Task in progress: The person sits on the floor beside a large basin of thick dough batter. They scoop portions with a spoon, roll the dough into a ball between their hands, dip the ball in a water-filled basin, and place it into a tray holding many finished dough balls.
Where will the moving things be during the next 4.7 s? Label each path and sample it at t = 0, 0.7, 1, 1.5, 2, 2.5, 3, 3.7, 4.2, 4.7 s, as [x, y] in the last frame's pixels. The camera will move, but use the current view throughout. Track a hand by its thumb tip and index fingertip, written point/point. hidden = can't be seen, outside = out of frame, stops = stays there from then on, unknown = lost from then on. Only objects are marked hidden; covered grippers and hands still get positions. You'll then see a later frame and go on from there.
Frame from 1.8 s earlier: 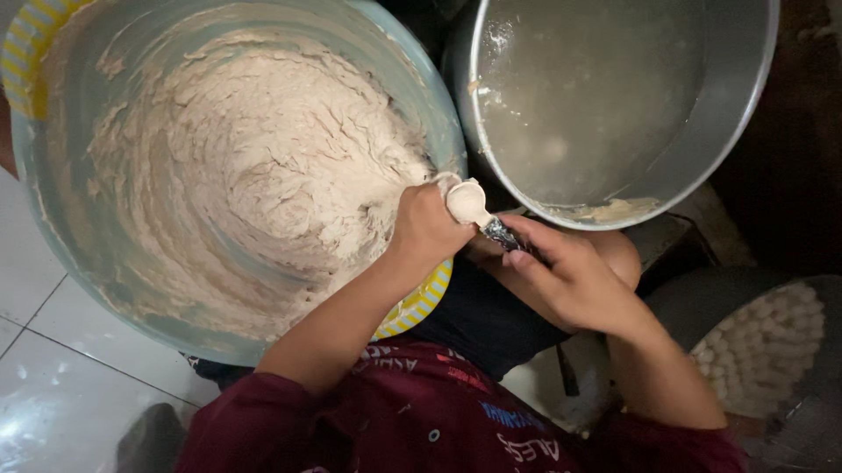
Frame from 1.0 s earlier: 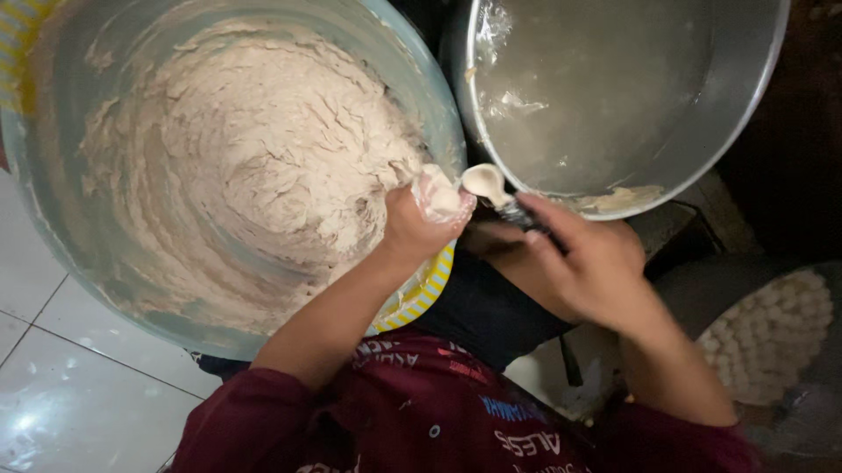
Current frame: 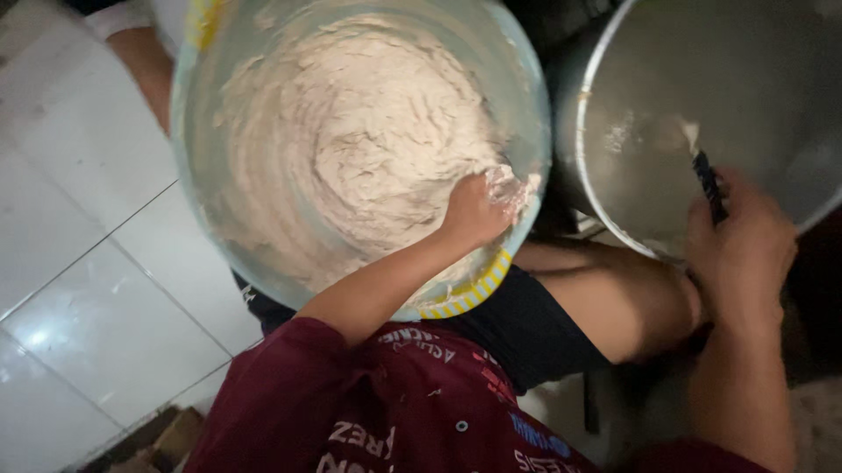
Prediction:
small scoop spoon with black wrapped handle: [703, 168] [573, 231] [676, 203] [564, 239] [677, 207] [718, 181] [619, 223] [648, 213] [592, 234] [642, 217]
mass of thick beige dough: [382, 131] [374, 134] [382, 137] [378, 141] [369, 135] [381, 150] [381, 134] [372, 135] [382, 137] [371, 136]
left hand: [529, 189]/[513, 179] [524, 218]/[504, 204] [519, 193]/[502, 199] [540, 224]/[537, 205] [519, 199]/[504, 204] [504, 114]/[465, 114] [544, 201]/[525, 199] [518, 187]/[501, 189] [555, 219]/[540, 208] [513, 195]/[494, 198]
right hand: [701, 201]/[717, 178] [597, 267]/[586, 230] [678, 231]/[695, 200] [581, 273]/[574, 235] [678, 242]/[692, 203] [705, 216]/[727, 180] [631, 254]/[629, 228] [652, 253]/[660, 210] [598, 273]/[605, 228] [650, 260]/[654, 216]

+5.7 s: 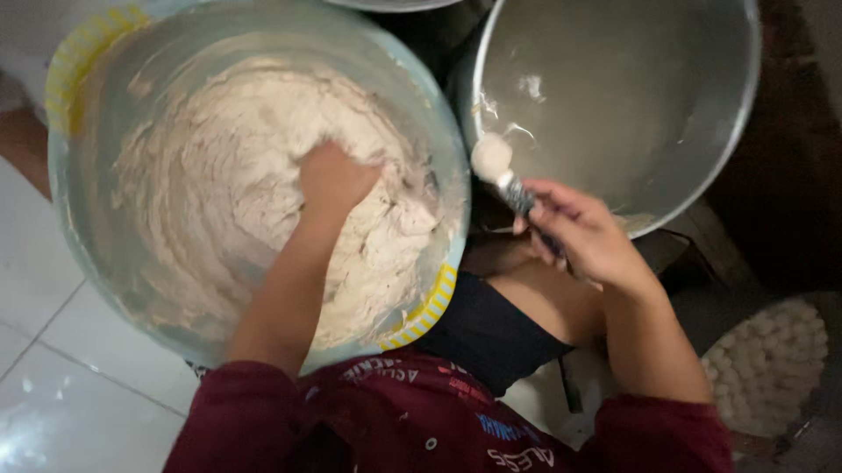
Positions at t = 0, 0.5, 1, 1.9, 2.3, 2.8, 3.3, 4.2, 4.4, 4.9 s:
small scoop spoon with black wrapped handle: [514, 192] [582, 117] [484, 221] [488, 222] [539, 167] [493, 230] [547, 182] [621, 122] [611, 123] [573, 154]
mass of thick beige dough: [296, 191] [295, 174] [294, 173] [297, 176] [289, 178] [291, 175] [315, 194] [329, 203] [334, 196] [317, 174]
left hand: [397, 166]/[356, 164] [452, 186]/[440, 194] [468, 203]/[458, 187] [472, 203]/[462, 189] [439, 212]/[420, 211] [467, 221]/[450, 210] [332, 122]/[298, 126] [270, 135]/[261, 131] [266, 235]/[243, 239] [437, 213]/[426, 210]
right hand: [537, 214]/[519, 183] [582, 152]/[588, 123] [508, 249]/[494, 218] [508, 251]/[500, 213] [550, 206]/[547, 165] [513, 259]/[507, 219] [556, 215]/[554, 178] [615, 156]/[628, 135] [617, 154]/[623, 131] [576, 193]/[582, 158]

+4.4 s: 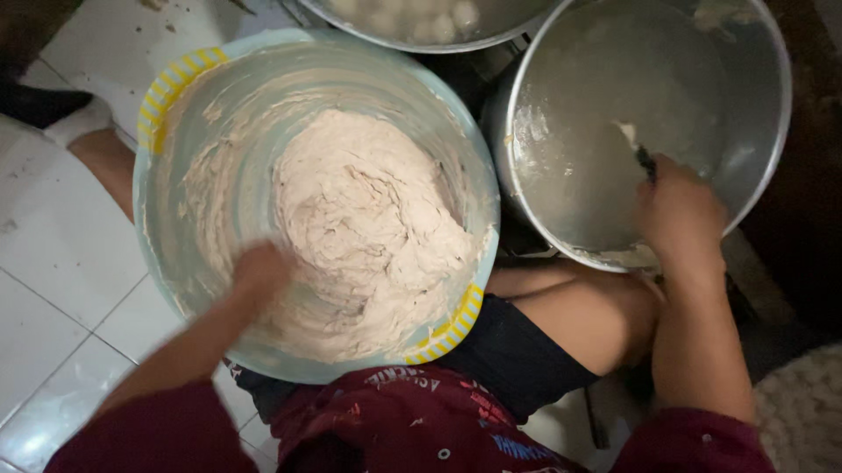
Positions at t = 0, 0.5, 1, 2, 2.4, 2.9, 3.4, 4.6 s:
small scoop spoon with black wrapped handle: [642, 155] [603, 183] [514, 255] [514, 264] [594, 215] [517, 254] [581, 183] [573, 184]
mass of thick beige dough: [368, 217] [355, 195] [356, 201] [350, 198] [348, 196] [349, 199] [353, 199] [345, 201]
left hand: [303, 250]/[282, 253] [466, 236]/[456, 233] [490, 241]/[477, 228] [492, 241]/[482, 230] [471, 216]/[462, 216] [499, 240]/[489, 230] [461, 215]/[441, 206] [471, 215]/[456, 222]
right hand: [648, 185]/[654, 163] [605, 221]/[612, 188] [531, 284]/[525, 246] [535, 289]/[521, 255] [607, 251]/[610, 210] [534, 287]/[529, 245] [592, 211]/[587, 180] [585, 215]/[581, 179]

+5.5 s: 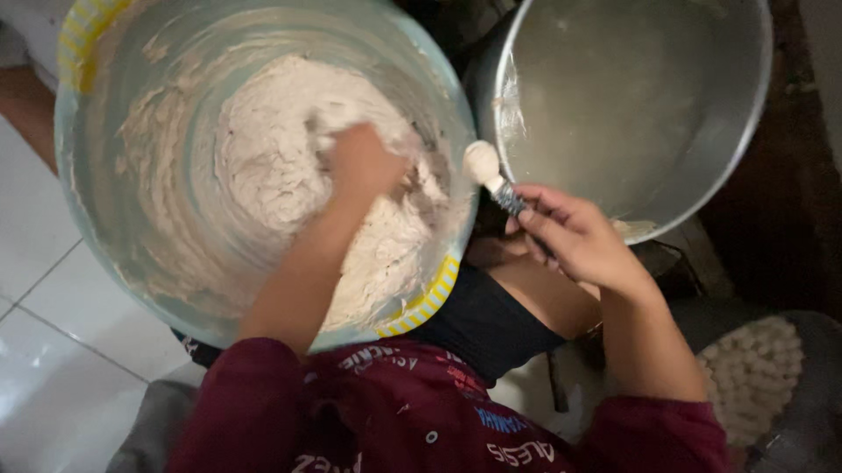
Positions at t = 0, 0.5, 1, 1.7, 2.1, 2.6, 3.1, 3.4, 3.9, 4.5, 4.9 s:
small scoop spoon with black wrapped handle: [504, 193] [558, 108] [495, 210] [574, 148] [492, 216] [590, 139] [620, 150] [510, 215] [566, 181] [492, 238] [549, 179]
left hand: [423, 153]/[384, 154] [459, 184]/[444, 188] [479, 194]/[470, 183] [458, 181]/[447, 186] [475, 202]/[464, 193] [293, 136]/[242, 148] [473, 192]/[456, 194] [486, 205]/[468, 196] [450, 189]/[438, 193] [474, 220]/[464, 209] [310, 175]/[278, 184]
right hand: [528, 216]/[510, 191] [565, 140]/[577, 107] [517, 238]/[509, 198] [575, 187]/[573, 152] [513, 246]/[501, 207] [592, 177]/[603, 136] [612, 195]/[615, 170] [531, 250]/[528, 213] [579, 218]/[582, 177] [512, 267]/[500, 229] [561, 214]/[549, 181]

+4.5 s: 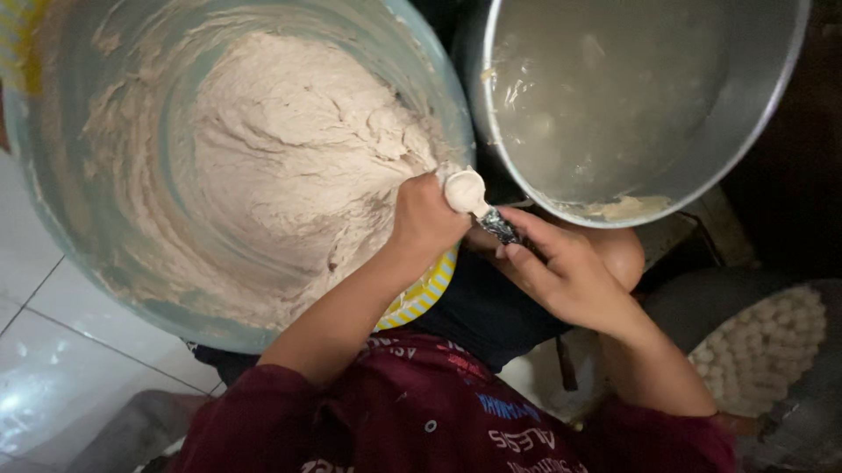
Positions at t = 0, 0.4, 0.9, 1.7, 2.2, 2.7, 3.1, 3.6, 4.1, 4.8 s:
small scoop spoon with black wrapped handle: [489, 218] [550, 149] [617, 93] [552, 124] [497, 192] [551, 123] [514, 189] [511, 168] [563, 69] [503, 174]
mass of thick beige dough: [300, 145] [314, 158] [303, 146] [299, 149] [298, 148] [297, 147] [295, 143] [314, 163] [302, 151] [292, 147]
left hand: [472, 198]/[461, 187] [298, 159]/[267, 170] [467, 155]/[451, 157] [445, 159]/[429, 163] [475, 179]/[464, 172] [445, 161]/[433, 162] [466, 172]/[450, 169] [418, 117]/[366, 119] [450, 150]/[438, 162] [455, 169]/[433, 150]
right hand: [512, 248]/[498, 208] [564, 187]/[551, 152] [607, 145]/[616, 110] [568, 163]/[568, 116] [524, 231]/[514, 183] [564, 163]/[562, 114] [540, 219]/[535, 175] [537, 195]/[516, 161] [567, 110]/[581, 77] [533, 201]/[511, 169]

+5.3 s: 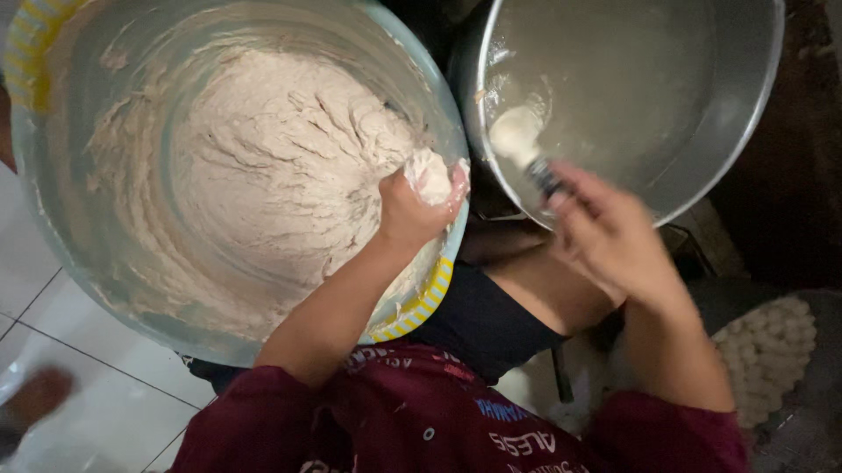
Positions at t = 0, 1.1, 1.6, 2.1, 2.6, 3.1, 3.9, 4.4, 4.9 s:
small scoop spoon with black wrapped handle: [538, 169] [499, 210] [567, 162] [632, 119] [637, 106] [598, 109] [534, 195] [508, 219] [531, 207]
mass of thick beige dough: [289, 160] [293, 159] [314, 174] [309, 178] [324, 177] [309, 148] [308, 162] stops
left hand: [456, 170]/[441, 178] [466, 197]/[450, 187] [292, 80]/[246, 107] [446, 177]/[431, 171] [259, 195]/[248, 199] [444, 193]/[434, 186] [442, 183]/[426, 177] [468, 203]/[447, 194] [444, 179]/[418, 180]
right hand: [558, 201]/[548, 162] [522, 246]/[519, 203] [573, 203]/[575, 163] [629, 162]/[650, 128] [632, 142]/[643, 116] [595, 153]/[610, 114] [548, 235]/[548, 196] [527, 251]/[528, 211] [544, 239]/[538, 204]

